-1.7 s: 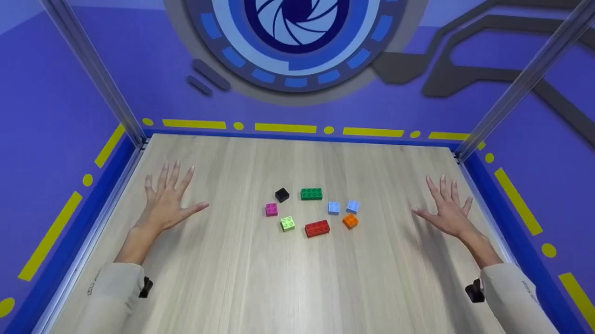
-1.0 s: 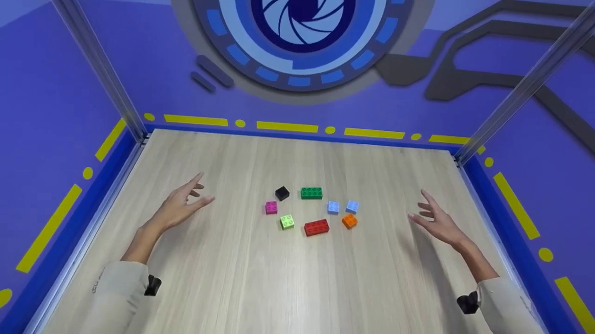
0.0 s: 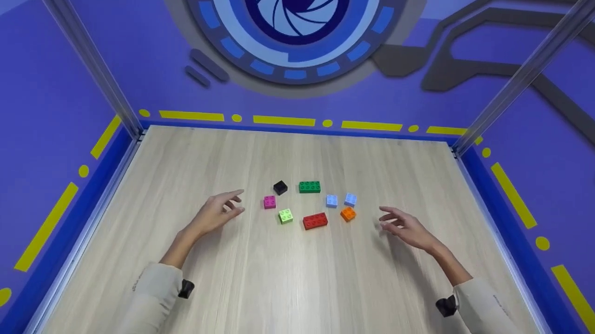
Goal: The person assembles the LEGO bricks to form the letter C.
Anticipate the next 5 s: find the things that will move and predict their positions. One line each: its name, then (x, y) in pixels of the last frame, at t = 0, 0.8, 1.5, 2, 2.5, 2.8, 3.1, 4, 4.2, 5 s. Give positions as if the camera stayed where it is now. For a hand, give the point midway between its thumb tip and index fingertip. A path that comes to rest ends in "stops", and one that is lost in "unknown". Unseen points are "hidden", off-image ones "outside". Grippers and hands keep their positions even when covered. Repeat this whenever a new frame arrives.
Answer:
left hand: (248, 203) (295, 226) (310, 227) (309, 231) stops
right hand: (384, 220) (343, 232) (331, 225) (329, 233) (329, 234) (339, 225) (352, 215) (347, 215) (347, 217) (341, 221)

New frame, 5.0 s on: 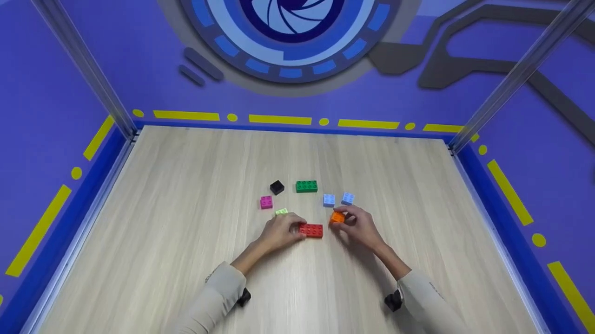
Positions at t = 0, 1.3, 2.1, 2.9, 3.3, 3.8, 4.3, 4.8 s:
orange square brick: (337, 218) (325, 227) stops
left hand: (310, 233) (309, 231) (310, 232) (310, 232) (310, 232) (309, 232) (306, 228) (291, 218)
right hand: (338, 221) (325, 230) (323, 229) (323, 232) (324, 232) (321, 231) stops

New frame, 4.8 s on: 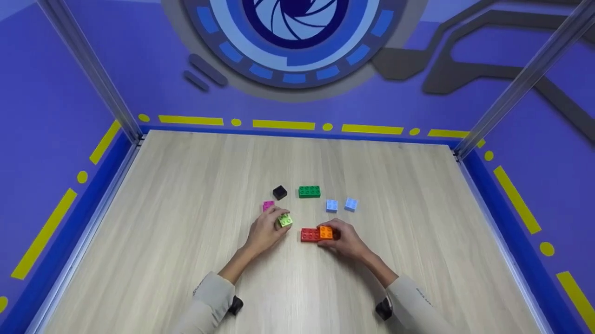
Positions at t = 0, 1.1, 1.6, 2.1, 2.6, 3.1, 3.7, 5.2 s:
lime green square brick: (285, 220) (285, 220) (292, 223) (295, 225) stops
left hand: (293, 223) (291, 226) (296, 228) (300, 229) stops

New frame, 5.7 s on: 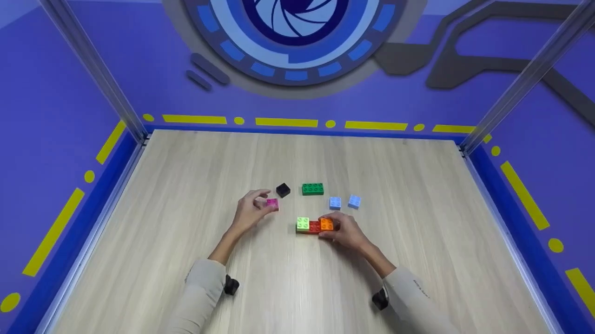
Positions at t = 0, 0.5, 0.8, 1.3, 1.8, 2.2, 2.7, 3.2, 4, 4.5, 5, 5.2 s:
pink square brick: (272, 204) (273, 206) (274, 208) (284, 209) (295, 218) (298, 220) (302, 220) stops
left hand: (277, 203) (279, 207) (281, 212) (292, 213) (302, 222) (304, 224) (309, 225) (309, 225) (309, 226) (309, 227) (304, 219) (291, 204)

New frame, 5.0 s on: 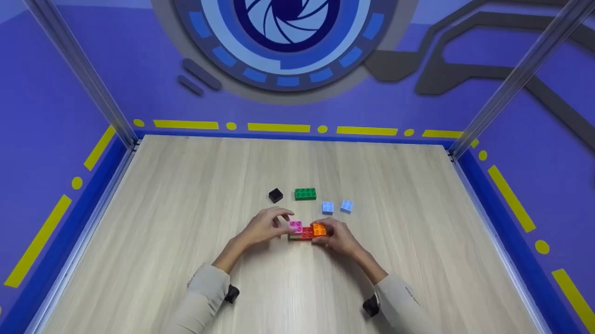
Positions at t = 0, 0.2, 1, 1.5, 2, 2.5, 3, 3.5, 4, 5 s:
black square brick: (275, 195) (275, 195) (276, 195) (272, 199) (278, 200) (292, 216) (295, 223) stops
left hand: (297, 224) (284, 209) (281, 200) (276, 203) (282, 205) (297, 221) (300, 228) stops

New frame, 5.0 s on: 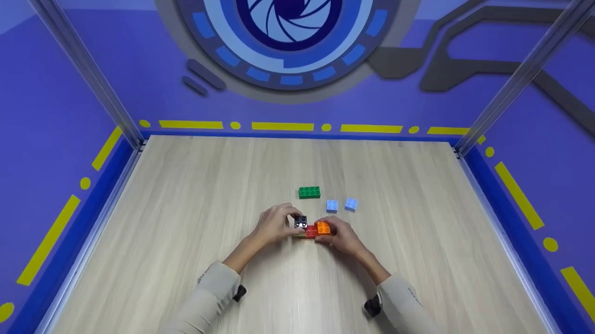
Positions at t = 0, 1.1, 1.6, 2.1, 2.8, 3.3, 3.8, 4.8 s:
light blue square brick: (332, 205) (332, 205) (332, 205) (332, 205) (332, 205) (331, 206) (323, 207) (283, 212)
left hand: (307, 228) (307, 229) (307, 229) (308, 228) (318, 197) (331, 207) (323, 210) (287, 218)

